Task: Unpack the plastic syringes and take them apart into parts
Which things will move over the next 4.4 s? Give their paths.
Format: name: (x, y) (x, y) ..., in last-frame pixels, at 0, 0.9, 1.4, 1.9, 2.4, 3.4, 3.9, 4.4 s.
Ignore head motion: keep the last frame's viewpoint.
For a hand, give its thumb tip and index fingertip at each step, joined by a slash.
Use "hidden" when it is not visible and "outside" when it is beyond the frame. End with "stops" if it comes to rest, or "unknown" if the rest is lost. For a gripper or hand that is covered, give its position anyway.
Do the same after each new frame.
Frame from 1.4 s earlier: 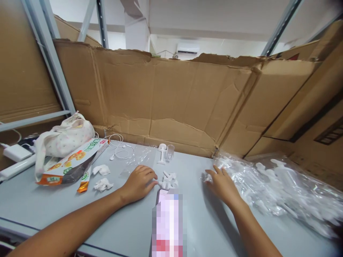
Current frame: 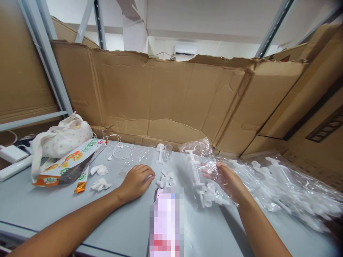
clear plastic bag: (204, 175) (189, 169) (195, 165) (194, 167) (193, 165) (195, 162) (203, 161) (194, 156)
clear syringe barrel: (196, 173) (176, 166) (201, 167) (205, 167) (203, 168) (197, 167) (176, 157) (143, 156)
white syringe plunger with cap: (200, 189) (194, 170) (186, 174) (191, 172) (187, 174) (182, 165) (161, 159) (132, 163)
bunch of small white nozzles: (213, 196) (209, 176) hidden hidden hidden hidden hidden hidden
long white syringe tip: (191, 155) hidden hidden hidden hidden (210, 167) (189, 155) (151, 150)
left hand: (152, 177)/(155, 177) (146, 164)/(159, 153) (172, 189)/(178, 176) (166, 193)/(165, 189) (164, 175)/(167, 168) (153, 165)/(158, 162) (128, 169)/(134, 162) (113, 185)/(114, 175)
right hand: (215, 163)/(216, 168) (195, 174)/(182, 171) (198, 171)/(190, 161) (201, 167)/(193, 163) (197, 172)/(192, 165) (210, 164)/(200, 164) (212, 162)/(205, 157) (206, 165)/(203, 157)

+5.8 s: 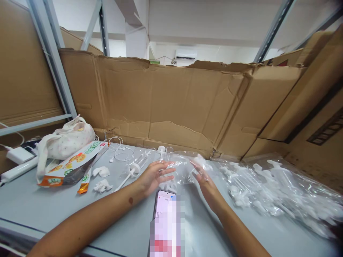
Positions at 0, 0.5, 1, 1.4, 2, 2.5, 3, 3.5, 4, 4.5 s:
clear plastic bag: (185, 167) (190, 164) (188, 166) (194, 165) (208, 157) (197, 164) (183, 168) (179, 167) (180, 169) (169, 202)
bunch of small white nozzles: (198, 163) (182, 175) (180, 175) (173, 175) (169, 179) (172, 180) stops
left hand: (171, 166)/(166, 167) (166, 168)/(163, 170) (167, 166)/(168, 167) (163, 165)/(167, 166) (165, 171)/(167, 173) (166, 178)/(169, 178) (170, 184)/(176, 176) (178, 188)/(179, 184) (160, 153)/(167, 150) (166, 165)/(164, 168)
right hand: (197, 173)/(193, 163) (213, 164)/(208, 154) (193, 171)/(193, 161) (199, 169)/(200, 159) (210, 165)/(210, 159) (207, 169)/(210, 166) (193, 173)/(193, 169) (190, 172)/(187, 167) (196, 172)/(190, 165) (189, 179)/(177, 179)

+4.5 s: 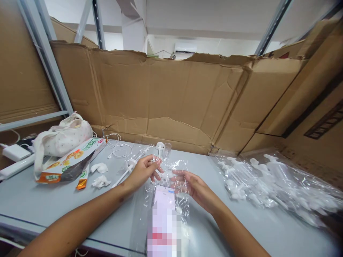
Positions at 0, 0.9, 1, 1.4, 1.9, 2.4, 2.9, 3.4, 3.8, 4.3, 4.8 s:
clear plastic bag: (166, 196) (157, 202) (157, 202) (162, 189) (169, 173) (173, 162) (178, 156) (188, 148) (183, 148) (178, 146) (179, 145)
left hand: (163, 160)/(161, 163) (154, 162)/(154, 166) (154, 161)/(154, 166) (157, 168)/(156, 174) (158, 165)/(159, 169) (158, 165)/(157, 169) (158, 167)/(159, 169) (158, 179)/(163, 165) (161, 172)/(161, 170) (161, 169)/(161, 168) (160, 169)/(161, 166)
right hand: (185, 174)/(174, 173) (182, 172)/(176, 175) (182, 172)/(177, 174) (195, 165)/(186, 167) (190, 168)/(186, 173) (182, 173)/(178, 175) (184, 172)/(179, 166) (187, 169)/(184, 166) (186, 172)/(180, 167) (179, 176)/(177, 173) (182, 174)/(179, 175)

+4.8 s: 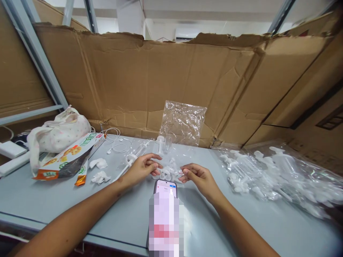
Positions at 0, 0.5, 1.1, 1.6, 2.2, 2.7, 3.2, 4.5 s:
clear plastic bag: (181, 139) (173, 143) (185, 144) (183, 142) (155, 121) (114, 136) (109, 141) (135, 155)
clear syringe barrel: (138, 151) (138, 151) (138, 151) (138, 151) hidden hidden (136, 155) (207, 155)
white syringe plunger with cap: (131, 159) (131, 159) (131, 159) (131, 159) (131, 159) (131, 159) (131, 163) (212, 158)
left hand: (160, 164)/(161, 161) (161, 167)/(159, 166) (165, 168)/(161, 168) (162, 164)/(162, 164) (140, 148)/(140, 148) (102, 155)/(103, 152) (93, 161)/(96, 159) (122, 161)/(121, 155)
right hand: (183, 170)/(181, 170) (180, 173)/(177, 170) (180, 172)/(180, 171) (182, 171)/(181, 171) (179, 168)/(175, 163) (143, 159)/(131, 153) (141, 156)/(135, 155) (198, 160)/(204, 149)

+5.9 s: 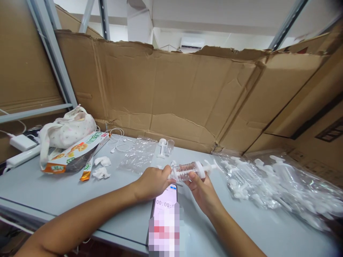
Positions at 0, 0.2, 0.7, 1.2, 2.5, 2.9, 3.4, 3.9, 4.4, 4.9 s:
clear syringe barrel: (185, 172) (185, 176) (186, 171) (187, 170) (188, 169) (188, 169) (193, 167) (193, 166) (190, 169) (188, 182)
white syringe plunger with cap: (203, 169) (202, 172) (202, 169) (203, 169) (204, 168) (204, 169) (209, 167) (208, 166) (205, 166) (188, 161)
long white syringe tip: (171, 176) (171, 180) (171, 172) (168, 172) (168, 171) (168, 171) (170, 167) (155, 166) hidden hidden
left hand: (174, 181)/(168, 177) (177, 185)/(168, 196) (171, 171)/(170, 178) (172, 177)/(170, 176) (169, 171)/(167, 178) (168, 166)/(164, 181) (165, 163)/(164, 173) (153, 164)/(156, 166) (154, 168)/(161, 161) (174, 175)/(179, 160)
right hand: (191, 171)/(190, 165) (192, 182)/(190, 168) (191, 174)/(191, 165) (193, 174)/(192, 164) (194, 171)/(194, 160) (192, 174)/(192, 164) (198, 168)/(196, 160) (197, 167)/(195, 160) (194, 169)/(193, 162) (198, 172)/(179, 180)

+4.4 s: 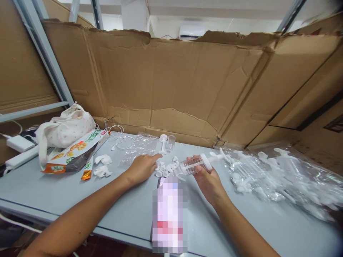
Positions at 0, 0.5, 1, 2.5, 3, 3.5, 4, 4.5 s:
clear syringe barrel: (192, 165) (192, 180) (184, 190) (192, 169) (194, 168) (198, 164) (184, 144) (177, 141)
white syringe plunger with cap: (208, 161) (191, 158) (179, 168) (156, 131) (162, 136) (156, 139) stops
left hand: (155, 165)/(162, 157) (176, 172)/(181, 157) (183, 179)/(185, 168) (151, 133)/(152, 131) (159, 147)/(162, 147) (156, 150)/(160, 149) (158, 168)/(162, 163) (157, 170)/(162, 165)
right hand: (197, 165)/(195, 157) (201, 169)/(181, 177) (187, 177)/(174, 183) (188, 166)/(187, 167) (188, 166)/(187, 167) (194, 164)/(192, 155) (180, 144)/(184, 139) (179, 141)/(181, 137)

